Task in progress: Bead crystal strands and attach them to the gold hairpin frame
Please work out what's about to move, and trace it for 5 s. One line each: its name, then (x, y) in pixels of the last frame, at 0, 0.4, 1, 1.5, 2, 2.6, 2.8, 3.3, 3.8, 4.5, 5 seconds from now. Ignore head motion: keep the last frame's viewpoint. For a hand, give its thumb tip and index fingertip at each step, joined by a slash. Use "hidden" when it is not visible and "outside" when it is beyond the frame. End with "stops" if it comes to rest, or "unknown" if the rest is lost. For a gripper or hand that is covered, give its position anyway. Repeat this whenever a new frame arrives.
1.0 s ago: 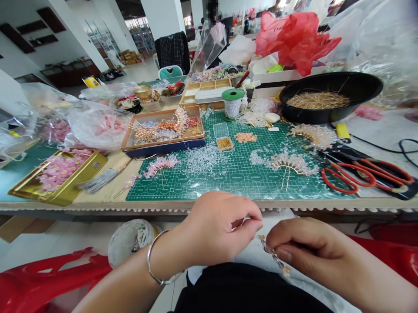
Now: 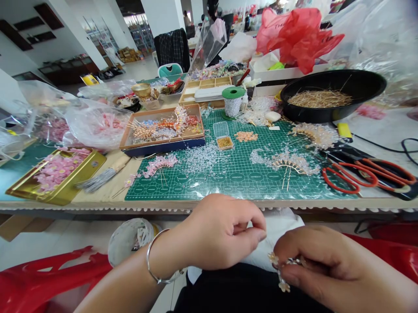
crystal bead sprig with peach flowers on wire: (280, 270) (271, 238) (271, 228) (267, 217) (259, 221) (230, 199) (204, 188) (184, 184) (191, 192) (193, 197) (195, 189)
left hand: (259, 234)/(260, 240) (274, 263)/(261, 250) (280, 231)/(270, 228) (270, 219)/(261, 219) (266, 222)/(256, 227) (232, 205)/(228, 209) (204, 192)/(206, 201) (192, 188)/(193, 190) (200, 196)/(202, 198) (203, 205)/(206, 206) (201, 189)/(209, 198)
right hand: (275, 267)/(278, 277) (274, 237)/(270, 243) (270, 227)/(278, 238) (255, 223)/(262, 233) (270, 221)/(258, 201) (240, 170)/(238, 173) (225, 170)/(224, 175) (224, 162)/(226, 165) (210, 174)/(215, 173) (217, 157)/(223, 161) (227, 117)/(232, 124)

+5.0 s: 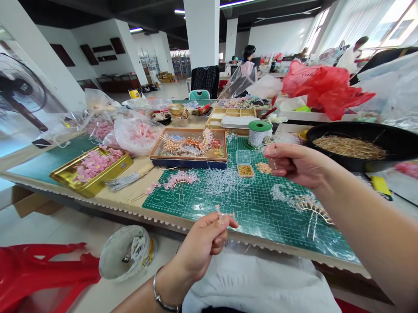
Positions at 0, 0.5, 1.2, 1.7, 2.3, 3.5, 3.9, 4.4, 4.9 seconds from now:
crystal bead sprig with peach flowers on wire: (223, 215) (255, 214) (270, 236) (257, 225) (270, 244) (273, 256) (272, 254) (270, 252) (269, 245)
left hand: (231, 217)/(235, 227) (260, 215)/(277, 222) (280, 243)/(275, 253) (269, 232)/(265, 244) (282, 248)/(273, 255) (280, 266)/(273, 268) (278, 264)/(269, 265) (278, 261)/(270, 265) (281, 250)/(270, 256)
right hand: (261, 152)/(265, 159) (272, 240)/(277, 240) (279, 245)/(279, 254) (299, 238)/(292, 241) (303, 252)/(304, 277) (283, 266)/(289, 290) (285, 261)/(294, 287) (281, 265)/(282, 279) (272, 249)/(279, 269)

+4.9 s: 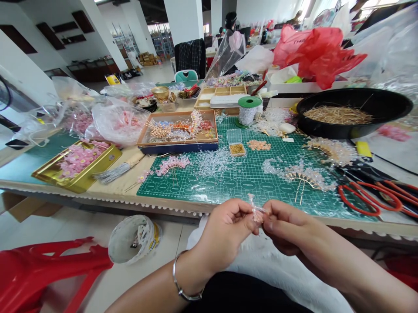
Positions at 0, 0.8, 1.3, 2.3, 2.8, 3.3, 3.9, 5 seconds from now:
crystal bead sprig with peach flowers on wire: (256, 211) (255, 211) (250, 212) (236, 199) (270, 226) (270, 234) (269, 230) (269, 216)
left hand: (266, 214)/(257, 221) (267, 221)/(254, 225) (266, 224)/(249, 226) (231, 196)/(242, 201) (269, 224)/(273, 239) (269, 233)/(276, 251) (273, 231)/(273, 251) (280, 225)/(275, 233)
right hand: (259, 215)/(266, 231) (264, 217)/(266, 231) (268, 218)/(259, 225) (288, 227)/(298, 244) (288, 240)/(284, 251) (284, 235)/(275, 238) (287, 230)/(271, 230) (283, 229)/(273, 225)

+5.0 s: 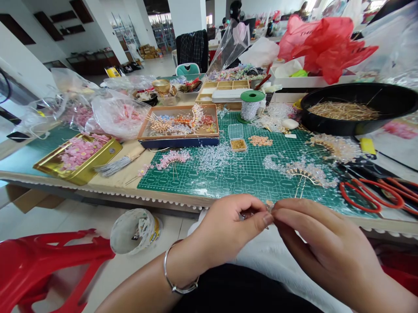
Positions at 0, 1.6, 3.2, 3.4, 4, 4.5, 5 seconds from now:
crystal bead sprig with peach flowers on wire: (268, 210) (250, 194) (284, 239) (285, 242) (291, 247) (281, 228) (285, 233)
left hand: (279, 218)/(274, 226) (249, 192)/(249, 200) (275, 228)/(273, 242) (277, 233)/(274, 248) (284, 240)/(282, 252) (269, 221)/(273, 227) (268, 234)/(279, 230)
right hand: (282, 222)/(272, 218) (291, 243)/(289, 227) (297, 226)/(263, 219) (282, 215)/(273, 220) (276, 219)/(291, 227) (289, 232)/(281, 232) (270, 237)/(262, 216)

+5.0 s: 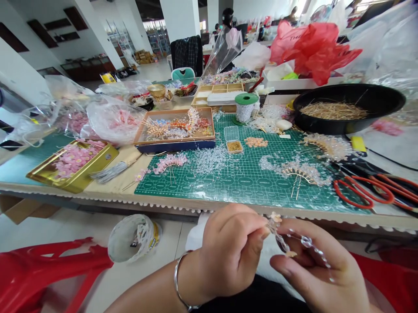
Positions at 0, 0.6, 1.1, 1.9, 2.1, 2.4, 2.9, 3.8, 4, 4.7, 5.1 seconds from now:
crystal bead sprig with peach flowers on wire: (280, 233) (261, 205) (256, 205) (255, 212) (258, 216) (263, 221) (281, 250) (260, 208) (258, 206) (245, 197) (250, 205)
left hand: (263, 235)/(273, 231) (246, 198)/(247, 210) (239, 196)/(241, 205) (237, 220)/(253, 216) (239, 225)/(258, 230) (247, 232)/(256, 244) (251, 244)/(248, 262) (248, 201)/(243, 214) (247, 202)/(241, 214) (233, 198)/(236, 211) (236, 212)/(243, 212)
right hand: (265, 238)/(257, 218) (269, 226)/(264, 214) (257, 237)/(248, 206) (263, 248)/(249, 243) (272, 233)/(274, 244) (265, 217)/(267, 229) (260, 241)/(265, 245) (269, 218)/(251, 213) (272, 220)/(247, 210) (260, 225)/(249, 226) (265, 266)/(253, 263)

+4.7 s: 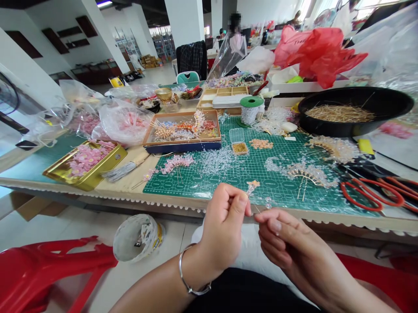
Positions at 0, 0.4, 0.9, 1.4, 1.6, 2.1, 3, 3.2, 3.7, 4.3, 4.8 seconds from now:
crystal bead sprig with peach flowers on wire: (255, 194) (260, 201) (288, 235) (253, 189) (257, 192) (272, 199) (259, 190) (259, 192) (259, 215) (270, 230) (266, 224)
left hand: (243, 194)/(246, 207) (246, 208)/(253, 208) (267, 241)/(280, 248) (248, 185)/(246, 195) (256, 190)/(250, 199) (263, 200)/(264, 208) (246, 195)/(247, 179) (263, 205)/(275, 218) (266, 210)/(267, 218) (275, 226)/(280, 232) (271, 221)/(272, 225)
right hand: (270, 221)/(259, 222) (275, 259)/(263, 256) (266, 196)/(272, 206) (265, 214)/(263, 224) (264, 215)/(256, 212) (263, 210)/(263, 221) (279, 213)/(279, 230) (269, 224)/(266, 235) (277, 240)/(268, 229) (299, 245)/(279, 214) (297, 235)/(283, 224)

